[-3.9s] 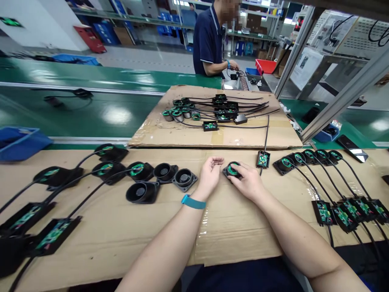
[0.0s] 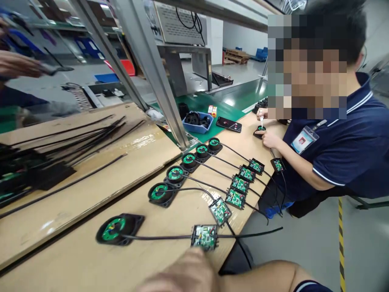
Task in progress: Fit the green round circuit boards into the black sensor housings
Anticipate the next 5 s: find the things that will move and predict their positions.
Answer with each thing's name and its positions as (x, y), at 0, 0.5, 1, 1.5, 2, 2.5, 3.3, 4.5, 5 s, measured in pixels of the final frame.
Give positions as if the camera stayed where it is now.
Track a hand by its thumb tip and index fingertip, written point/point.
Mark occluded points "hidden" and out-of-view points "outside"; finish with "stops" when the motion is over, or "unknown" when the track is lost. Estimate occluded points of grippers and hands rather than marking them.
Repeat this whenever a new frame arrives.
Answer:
right hand: (177, 273)/(173, 260) (267, 124)/(251, 131) outside (162, 249)/(156, 240) outside outside outside outside unknown

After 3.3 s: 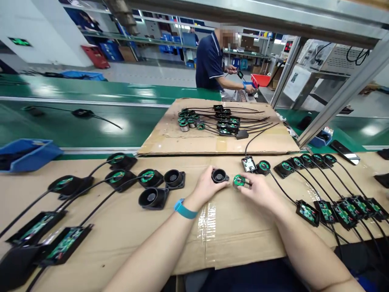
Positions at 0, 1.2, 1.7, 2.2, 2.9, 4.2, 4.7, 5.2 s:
black sensor housing: (219, 176) (223, 173) (225, 174) (227, 174) (224, 183) (230, 181) stops
green round circuit board with cable: (239, 181) (238, 185) (241, 181) (245, 176) hidden (227, 181) stops
right hand: (240, 186)/(236, 177) (234, 192)/(232, 186) unknown

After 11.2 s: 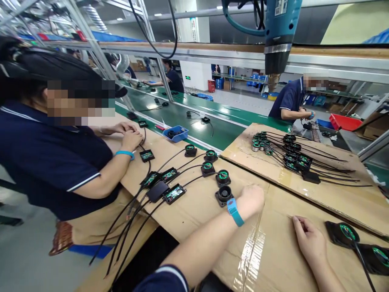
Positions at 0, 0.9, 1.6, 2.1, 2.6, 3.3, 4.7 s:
black sensor housing: hidden (271, 206) (273, 206) (267, 197) (272, 201) (272, 205) (281, 225)
green round circuit board with cable: hidden hidden (273, 170) (283, 245) (276, 243) (294, 232) (282, 224)
left hand: (259, 199)/(260, 196) (282, 217)/(270, 196) (280, 221)/(273, 201) (275, 208)/(266, 194) (277, 211)/(271, 194) (276, 213)/(274, 199) (287, 253)/(286, 218)
right hand: (295, 221)/(294, 223) (265, 153)/(269, 149) (271, 173)/(272, 165) (279, 246)/(278, 231) (272, 252)/(268, 233) (288, 234)/(292, 220) (275, 233)/(280, 222)

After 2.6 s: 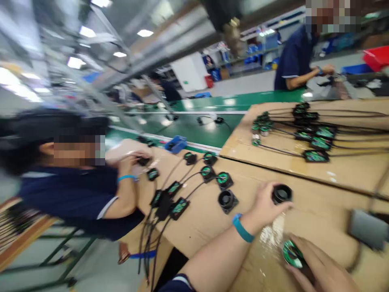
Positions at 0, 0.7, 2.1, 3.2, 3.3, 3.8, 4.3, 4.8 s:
black sensor housing: (281, 195) (279, 199) (291, 221) (290, 223) (291, 223) (289, 210) (286, 207) (301, 201)
green round circuit board with cable: (293, 253) (316, 231) (297, 223) (291, 223) (292, 223) (291, 210) (289, 207) (305, 200)
left hand: (291, 208)/(279, 187) (290, 210)/(284, 192) (311, 264)/(303, 214) (307, 248)/(301, 217) (305, 243)/(300, 219) (300, 230)/(293, 202) (302, 226)/(293, 206) (322, 219)/(306, 199)
right hand: (290, 263)/(280, 241) (310, 236)/(312, 216) (290, 239)/(295, 222) (330, 220)/(331, 208) (328, 221)/(331, 212) outside outside outside

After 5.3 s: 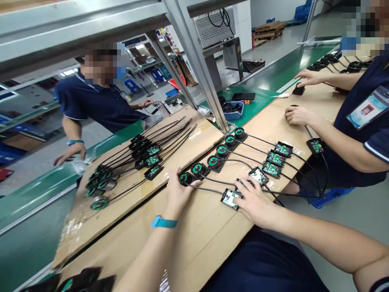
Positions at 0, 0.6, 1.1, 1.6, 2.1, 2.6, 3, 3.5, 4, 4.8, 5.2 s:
black sensor housing: (199, 170) (214, 162) (215, 156) (236, 137) (225, 143) stops
black sensor housing: (185, 179) (199, 169) (200, 171) (222, 150) (215, 151) stops
black sensor housing: outside outside outside outside outside (98, 276) (136, 225) (133, 224) (140, 225) (143, 226) (147, 228)
green round circuit board with cable: (198, 169) (214, 160) (226, 146) (236, 135) (224, 140) stops
green round circuit board with cable: (184, 178) (197, 167) (199, 168) (222, 148) (213, 148) stops
green round circuit board with cable: (99, 204) (99, 204) (99, 204) (99, 204) (99, 204) (99, 204) (99, 204) (89, 201) (176, 216) (175, 215) (147, 227)
left hand: (198, 180)/(182, 167) (200, 173)/(195, 161) (201, 172)/(198, 163) (228, 151)/(223, 144) (189, 194)/(179, 185) (112, 268)/(90, 267) (148, 220)/(135, 221) (145, 221)/(129, 220) (152, 221)/(140, 216) (153, 225)/(141, 217) (159, 228)/(148, 218)
right hand: (240, 208)/(236, 202) (219, 179)/(215, 165) (214, 159)/(214, 154) (237, 139)/(236, 134) (233, 207)/(229, 195) unknown

